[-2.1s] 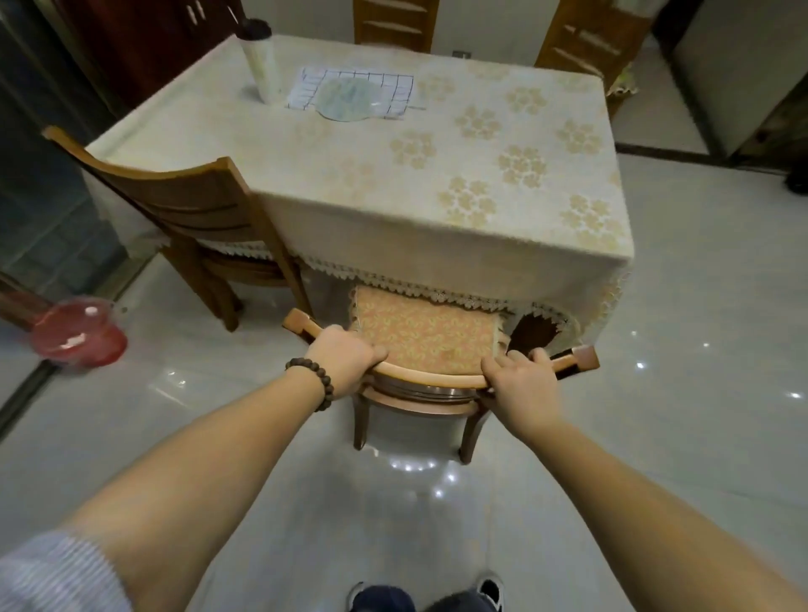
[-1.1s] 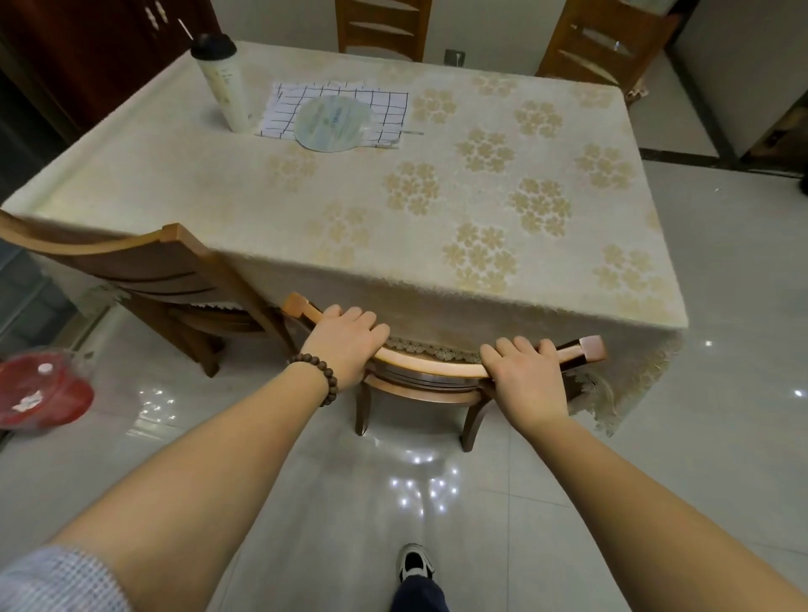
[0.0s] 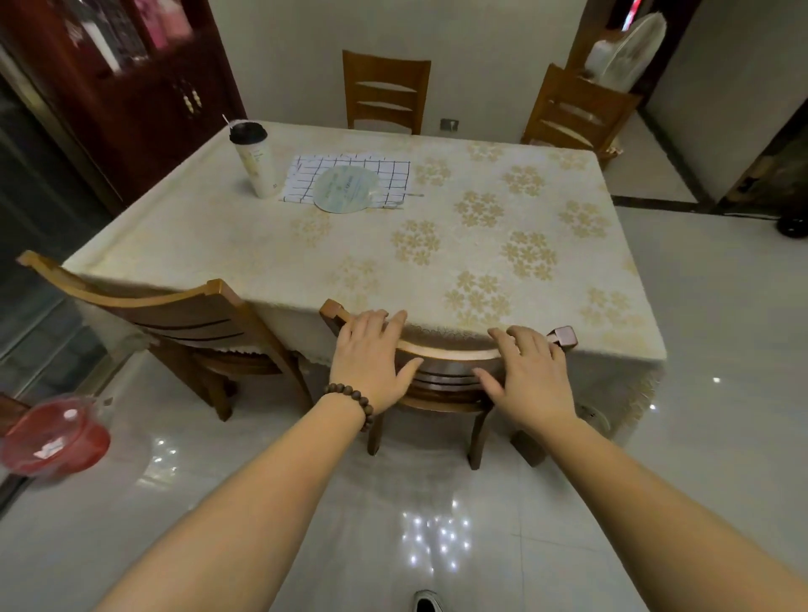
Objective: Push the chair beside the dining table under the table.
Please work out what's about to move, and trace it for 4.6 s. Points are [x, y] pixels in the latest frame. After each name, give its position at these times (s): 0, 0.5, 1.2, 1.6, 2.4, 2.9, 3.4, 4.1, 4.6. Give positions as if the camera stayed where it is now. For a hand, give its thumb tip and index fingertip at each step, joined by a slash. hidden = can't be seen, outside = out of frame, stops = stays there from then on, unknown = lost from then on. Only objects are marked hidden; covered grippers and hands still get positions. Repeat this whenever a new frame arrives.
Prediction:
left hand: [421, 353]/[402, 306] [522, 505]/[499, 436] outside/[769, 438] outside [755, 203]/[723, 188] [715, 116]/[689, 111] [676, 83]/[654, 80] [618, 71]/[599, 69] [603, 95]/[589, 98]
right hand: [477, 365]/[492, 328] [568, 517]/[596, 478] outside outside [801, 211]/[801, 203] [755, 127]/[750, 122] [693, 91]/[686, 86] [611, 68]/[598, 68] [595, 83]/[575, 78]

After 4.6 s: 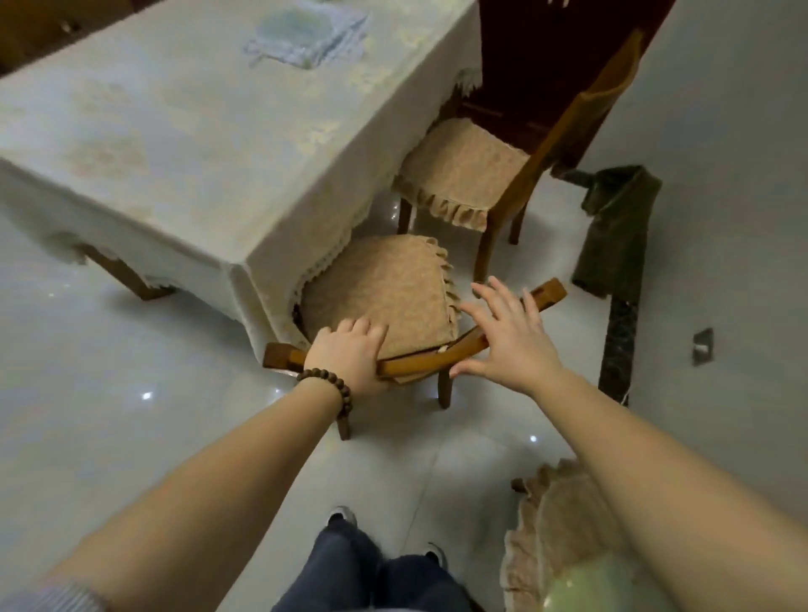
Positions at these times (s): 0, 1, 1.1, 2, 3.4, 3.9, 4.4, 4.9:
wooden chair with cushion: [398, 334] [408, 285] [407, 271] [437, 207] [461, 226] [424, 217] [383, 203] [371, 202]
left hand: [403, 376]/[385, 320] [418, 291]/[394, 283] [416, 268]/[392, 259] [452, 168]/[427, 170] [512, 207]/[489, 218] [453, 189]/[429, 199] [395, 166]/[375, 173] [378, 166]/[355, 175]
right hand: [449, 365]/[458, 298] [476, 283]/[493, 267] [471, 257]/[482, 241] [485, 148]/[485, 137] [524, 164]/[521, 157] [477, 165]/[473, 147] [416, 145]/[414, 128] [400, 143]/[397, 127]

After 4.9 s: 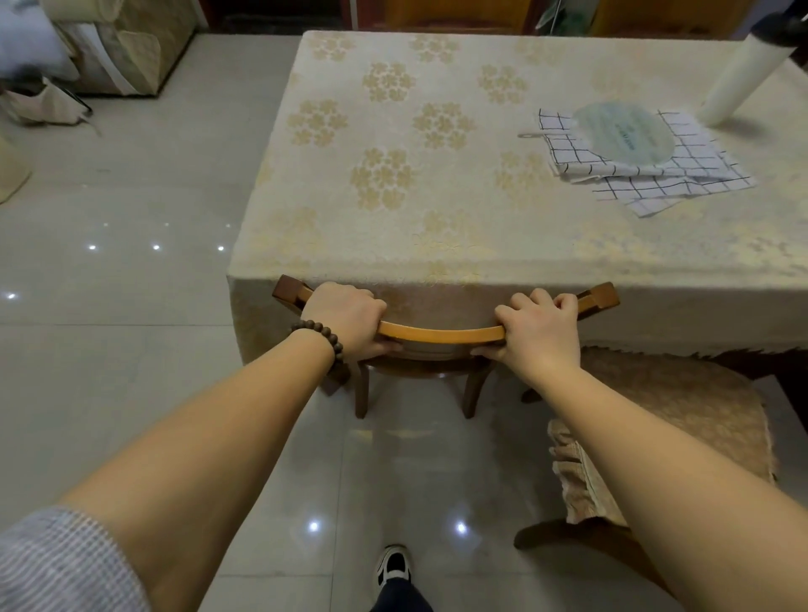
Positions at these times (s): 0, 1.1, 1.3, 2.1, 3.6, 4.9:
wooden chair with cushion: [675, 454] [675, 454] [675, 454] [690, 514] [706, 444] [769, 378]
left hand: [403, 339]/[368, 320] outside outside outside outside outside
right hand: [475, 345]/[505, 327] outside outside outside outside outside

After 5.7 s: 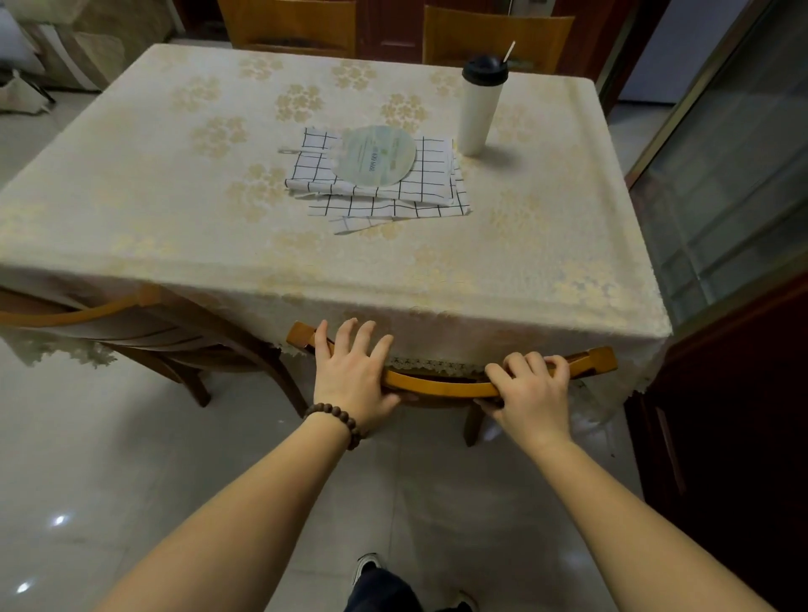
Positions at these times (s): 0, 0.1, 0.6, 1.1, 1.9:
wooden chair with cushion: [436, 391] [436, 388] [436, 367] [435, 364] [427, 394]
left hand: [409, 389]/[392, 330] [412, 385]/[394, 324] [407, 360]/[393, 294] [407, 357]/[395, 287] [400, 358]/[363, 308]
right hand: [486, 399]/[497, 377] [489, 393]/[500, 374] [479, 377]/[485, 338] [479, 374]/[485, 334] [452, 362]/[477, 315]

